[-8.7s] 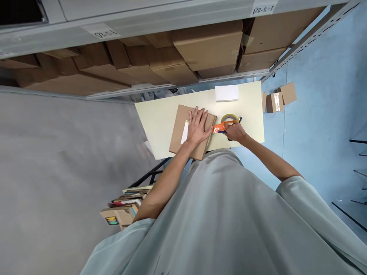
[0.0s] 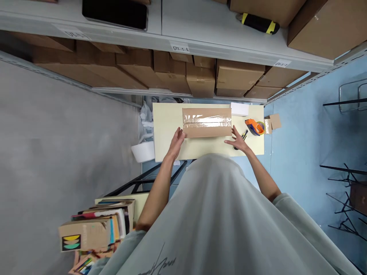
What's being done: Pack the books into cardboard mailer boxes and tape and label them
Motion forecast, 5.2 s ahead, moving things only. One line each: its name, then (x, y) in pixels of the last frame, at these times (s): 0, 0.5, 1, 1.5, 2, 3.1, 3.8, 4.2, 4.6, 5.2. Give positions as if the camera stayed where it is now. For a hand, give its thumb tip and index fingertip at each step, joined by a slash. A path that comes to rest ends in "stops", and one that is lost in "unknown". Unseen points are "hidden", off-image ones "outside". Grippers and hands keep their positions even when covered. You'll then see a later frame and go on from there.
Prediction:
cardboard mailer box with white label: (207, 122) (207, 130) (209, 125) (233, 127) (276, 134) (266, 126) stops
left hand: (187, 132)/(184, 126) (190, 133)/(185, 127) (197, 142)/(190, 128) (210, 138)/(208, 122) (288, 136)/(289, 122) (286, 116)/(287, 112) (236, 149)/(230, 148) (199, 194)/(193, 186) outside outside
right hand: (223, 139)/(230, 123) (228, 129)/(228, 124) (218, 140)/(223, 131) (240, 156)/(247, 146) (300, 161)/(293, 158) (287, 141)/(283, 142) (272, 132)/(266, 131) (232, 163)/(227, 155) (137, 261)/(142, 238) outside/(85, 257)

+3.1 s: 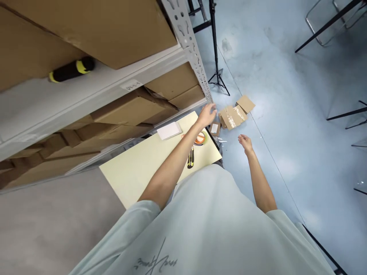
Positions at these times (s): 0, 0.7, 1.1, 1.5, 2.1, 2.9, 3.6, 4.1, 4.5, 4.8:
tan book with colorful semicircles: outside outside outside outside outside outside outside (91, 248) (98, 205) (92, 197)
left hand: (214, 111)/(216, 106) (144, 196)/(148, 192) (119, 263)/(120, 252) outside outside outside outside (77, 273)/(96, 250) (84, 229)/(101, 211) (73, 214)/(90, 202)
right hand: (237, 134)/(238, 135) (189, 149)/(194, 145) (118, 231)/(129, 214) outside outside outside outside (105, 259)/(119, 238) (93, 210)/(116, 195) (84, 204)/(110, 190)

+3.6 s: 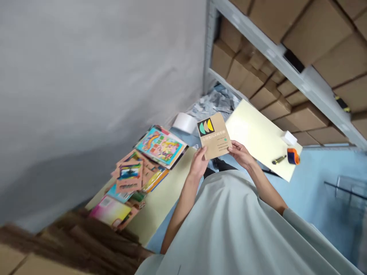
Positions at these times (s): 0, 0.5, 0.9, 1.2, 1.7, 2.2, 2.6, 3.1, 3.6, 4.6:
tan book with colorful semicircles: (214, 136) (262, 137) (284, 131) (290, 128) (290, 126) (291, 128) (291, 122) (296, 126) (293, 127) (293, 129)
left hand: (206, 146)/(208, 144) (260, 139)/(256, 139) (285, 133)/(276, 132) (288, 125)/(281, 126) (286, 125)/(282, 122) (284, 122)/(284, 118) (289, 121)/(282, 118) (294, 124)/(287, 127) (298, 121)/(288, 121) (296, 126)/(285, 127)
right hand: (228, 148)/(227, 144) (267, 150)/(262, 149) (294, 134)/(284, 136) (301, 131)/(292, 134) (298, 130)/(296, 131) (296, 131)/(296, 131) (298, 127)/(290, 128) (299, 126)/(285, 128) (301, 131)/(292, 135) (300, 128)/(293, 132)

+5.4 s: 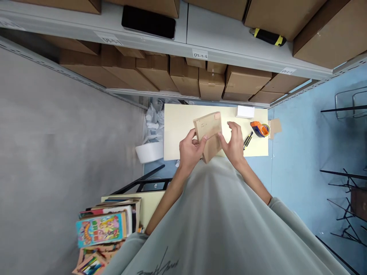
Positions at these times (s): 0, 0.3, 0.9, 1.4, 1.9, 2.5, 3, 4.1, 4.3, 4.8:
tan book with colorful semicircles: (209, 136) (215, 128) (217, 133) (228, 135) (234, 136) (217, 135) (206, 134) (206, 132) (194, 129) (176, 116)
left hand: (209, 136)/(204, 130) (205, 133)/(213, 128) (207, 137)/(207, 134) (218, 142)/(221, 140) (216, 139)/(215, 132) (208, 131)/(205, 124) (204, 136)/(211, 131) (200, 134)/(199, 133) (185, 134)/(187, 131) (168, 123)/(170, 119)
right hand: (216, 134)/(222, 124) (206, 144)/(212, 131) (229, 133)/(223, 132) (229, 127)/(220, 137) (223, 132)/(217, 144) (222, 135)/(221, 135) (200, 155)/(200, 142) (210, 133)/(210, 132) (198, 133)/(201, 130) (183, 119)/(184, 117)

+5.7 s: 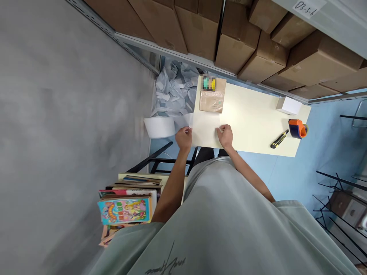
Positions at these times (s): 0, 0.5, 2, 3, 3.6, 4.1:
roll of white bubble wrap: (160, 127) (159, 127) (172, 129) (157, 129) (172, 130) (187, 131)
left hand: (192, 129)/(191, 129) (193, 130)/(194, 128) (222, 126)/(216, 126) (195, 128)/(194, 128) (208, 129)/(207, 129) (220, 135)/(212, 124)
right hand: (217, 129)/(220, 128) (217, 131)/(219, 132) (259, 134)/(258, 135) (219, 133)/(219, 128) (237, 134)/(234, 134) (276, 138)/(276, 137)

